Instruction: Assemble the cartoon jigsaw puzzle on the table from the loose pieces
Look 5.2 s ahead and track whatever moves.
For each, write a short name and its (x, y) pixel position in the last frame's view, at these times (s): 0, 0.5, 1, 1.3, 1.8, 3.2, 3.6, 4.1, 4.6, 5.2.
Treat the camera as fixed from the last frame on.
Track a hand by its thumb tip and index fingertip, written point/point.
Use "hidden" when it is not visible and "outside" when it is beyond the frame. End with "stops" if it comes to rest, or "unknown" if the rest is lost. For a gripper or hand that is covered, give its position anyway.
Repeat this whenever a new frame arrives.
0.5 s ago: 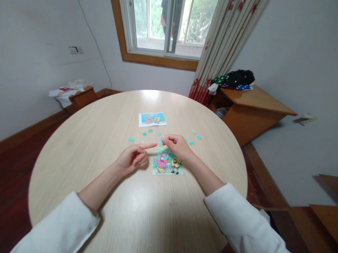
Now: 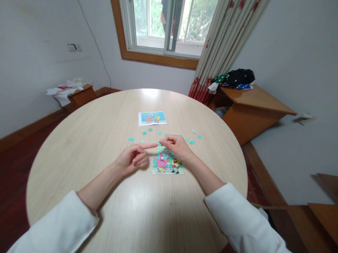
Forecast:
teal jigsaw piece: (160, 144) (157, 148) (157, 151) (157, 151) (156, 149) (155, 155) stops
left hand: (145, 152)/(157, 148) (156, 152)/(154, 152) (157, 153)/(154, 156) (157, 151)/(153, 156) (157, 150)/(151, 154) (163, 184)/(160, 169) (164, 184)/(160, 170) (164, 185)/(161, 170) (164, 184)/(162, 170) (163, 182)/(161, 172)
right hand: (157, 140)/(164, 147) (154, 146)/(161, 152) (154, 148)/(160, 154) (154, 148)/(162, 154) (154, 147)/(160, 150) (153, 152)/(151, 154) (152, 152)/(152, 154) (154, 152)/(153, 153) (154, 152)/(153, 152) (155, 153)/(155, 150)

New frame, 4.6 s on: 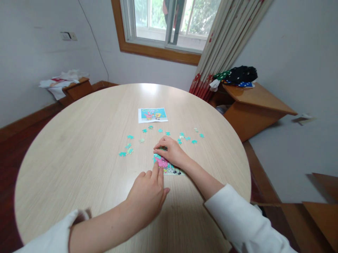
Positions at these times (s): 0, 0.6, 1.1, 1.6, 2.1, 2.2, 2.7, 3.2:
left hand: (165, 186)/(162, 170) (164, 183)/(161, 172) (164, 181)/(162, 164) (162, 168)/(156, 154) (160, 165)/(156, 161) (158, 163)/(156, 160) (128, 139)/(131, 138) (117, 133)/(119, 132)
right hand: (154, 151)/(154, 151) (155, 152)/(155, 149) (165, 138)/(164, 139) (169, 136)/(168, 138) (166, 145)/(159, 149) stops

